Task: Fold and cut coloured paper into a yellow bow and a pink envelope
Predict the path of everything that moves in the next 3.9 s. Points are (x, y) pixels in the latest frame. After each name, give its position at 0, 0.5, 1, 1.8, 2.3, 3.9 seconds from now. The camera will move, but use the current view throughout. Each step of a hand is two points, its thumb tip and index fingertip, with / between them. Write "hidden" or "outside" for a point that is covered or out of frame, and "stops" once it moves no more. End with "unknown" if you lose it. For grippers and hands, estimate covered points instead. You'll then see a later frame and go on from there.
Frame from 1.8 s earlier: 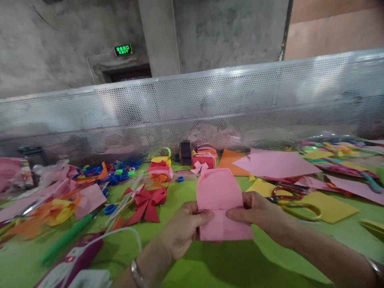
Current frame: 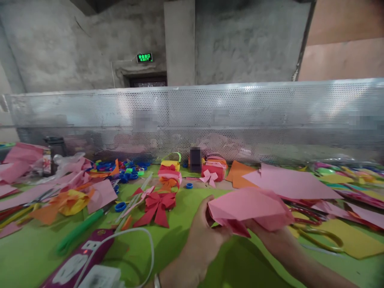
pink folded paper envelope: (249, 210) (242, 213) (236, 213) (229, 207) (240, 208) (237, 210)
left hand: (239, 228)/(216, 198) (224, 232)/(225, 210) (219, 217)/(219, 208) (214, 213)/(215, 206) (220, 219)/(221, 207) (232, 217)/(227, 224)

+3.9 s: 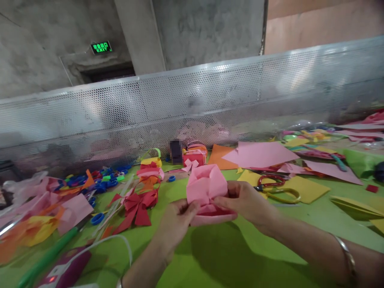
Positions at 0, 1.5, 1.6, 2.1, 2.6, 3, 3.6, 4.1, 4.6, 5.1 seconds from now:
pink folded paper envelope: (208, 194) (214, 202) (212, 203) (215, 220) (217, 231) (218, 236) (217, 226) (205, 190) (209, 206) (212, 220)
left hand: (204, 202)/(202, 210) (207, 212)/(207, 204) (204, 208)/(202, 205) (194, 212)/(200, 205) (199, 212)/(198, 187) (214, 217)/(212, 215) (201, 208)/(204, 218) (200, 201)/(201, 209) (204, 203)/(202, 217) (206, 206)/(206, 218)
right hand: (213, 201)/(212, 201) (215, 206)/(216, 207) (214, 203)/(215, 206) (222, 209)/(209, 205) (222, 199)/(211, 200) (216, 206)/(217, 217) (221, 210)/(219, 213) (220, 189)/(222, 199) (214, 212)/(224, 214) (212, 216)/(230, 217)

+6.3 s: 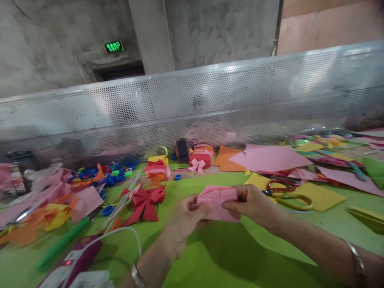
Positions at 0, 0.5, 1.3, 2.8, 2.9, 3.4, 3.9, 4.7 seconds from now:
pink folded paper envelope: (218, 203) (221, 209) (221, 210) (221, 222) (220, 217) (210, 203) (217, 207) (215, 222)
left hand: (213, 203)/(211, 200) (206, 224)/(206, 195) (209, 202)/(210, 205) (202, 212)/(206, 197) (200, 201)/(206, 195) (211, 208)/(210, 200) (227, 212)/(226, 212) (218, 209)/(218, 204)
right hand: (221, 205)/(225, 208) (221, 195)/(228, 205) (221, 206)/(235, 215) (233, 212)/(219, 211) (232, 209)/(218, 207) (232, 191)/(219, 183) (221, 215)/(219, 206) (229, 210)/(221, 207)

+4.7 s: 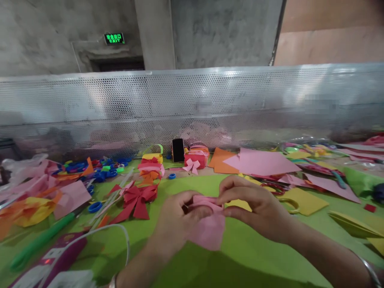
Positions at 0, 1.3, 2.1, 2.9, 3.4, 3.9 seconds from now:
pink folded paper envelope: (208, 222) (191, 206) (200, 207) (199, 200) (206, 207) (208, 202)
left hand: (212, 209)/(211, 204) (184, 183)/(182, 193) (199, 194)/(189, 198) (188, 193)/(191, 193) (190, 193)/(197, 197) (204, 215)/(199, 193)
right hand: (222, 210)/(215, 207) (205, 233)/(202, 202) (208, 212)/(216, 220) (213, 204)/(209, 183) (214, 197)/(210, 202) (218, 185)/(217, 198)

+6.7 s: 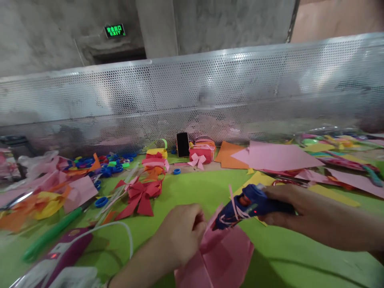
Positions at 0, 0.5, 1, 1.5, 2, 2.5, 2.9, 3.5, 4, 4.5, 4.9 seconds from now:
pink folded paper envelope: (219, 256) (218, 256) (220, 257) (218, 257) (221, 256) (221, 255) (222, 254) (220, 256) (221, 254) (226, 250) (227, 250)
blue hot glue gun: (251, 207) (240, 217) (241, 220) (240, 219) (255, 208) (248, 217) (251, 215) (236, 224) (261, 211) (280, 156) (283, 154)
left hand: (199, 225)/(200, 233) (197, 225)/(201, 231) (198, 225)/(201, 231) (197, 226)/(201, 232) (197, 224)/(202, 233) (199, 226)/(202, 233) (198, 223)/(201, 230) (199, 218)/(202, 226) (199, 225)/(202, 233) (211, 237)/(211, 248) (210, 237)/(220, 238)
right hand: (259, 216)/(249, 203) (251, 222)/(239, 214) (257, 225)/(241, 217) (257, 225)/(244, 221) (261, 219)/(253, 214) (259, 224)/(247, 218) (259, 224)/(247, 214) (251, 229)/(241, 227) (269, 218)/(258, 202) (289, 169)/(290, 173) (293, 171)/(287, 171)

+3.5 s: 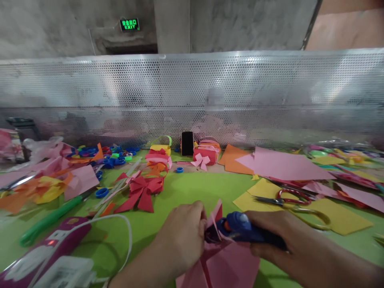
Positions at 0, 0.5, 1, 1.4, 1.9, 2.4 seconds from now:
pink folded paper envelope: (222, 261) (223, 258) (228, 255) stops
blue hot glue gun: (241, 230) (268, 218) (295, 163) (299, 161) (311, 147) (303, 148)
left hand: (202, 219)/(204, 227) (201, 225)/(204, 234) (213, 240)/(212, 251) (211, 239)/(222, 242) (210, 242)/(221, 226) (223, 232)/(234, 227)
right hand: (257, 236)/(245, 233) (276, 226)/(265, 209) (306, 178)/(303, 182) (312, 180)/(301, 180) (319, 164)/(305, 162) (310, 162)/(298, 166)

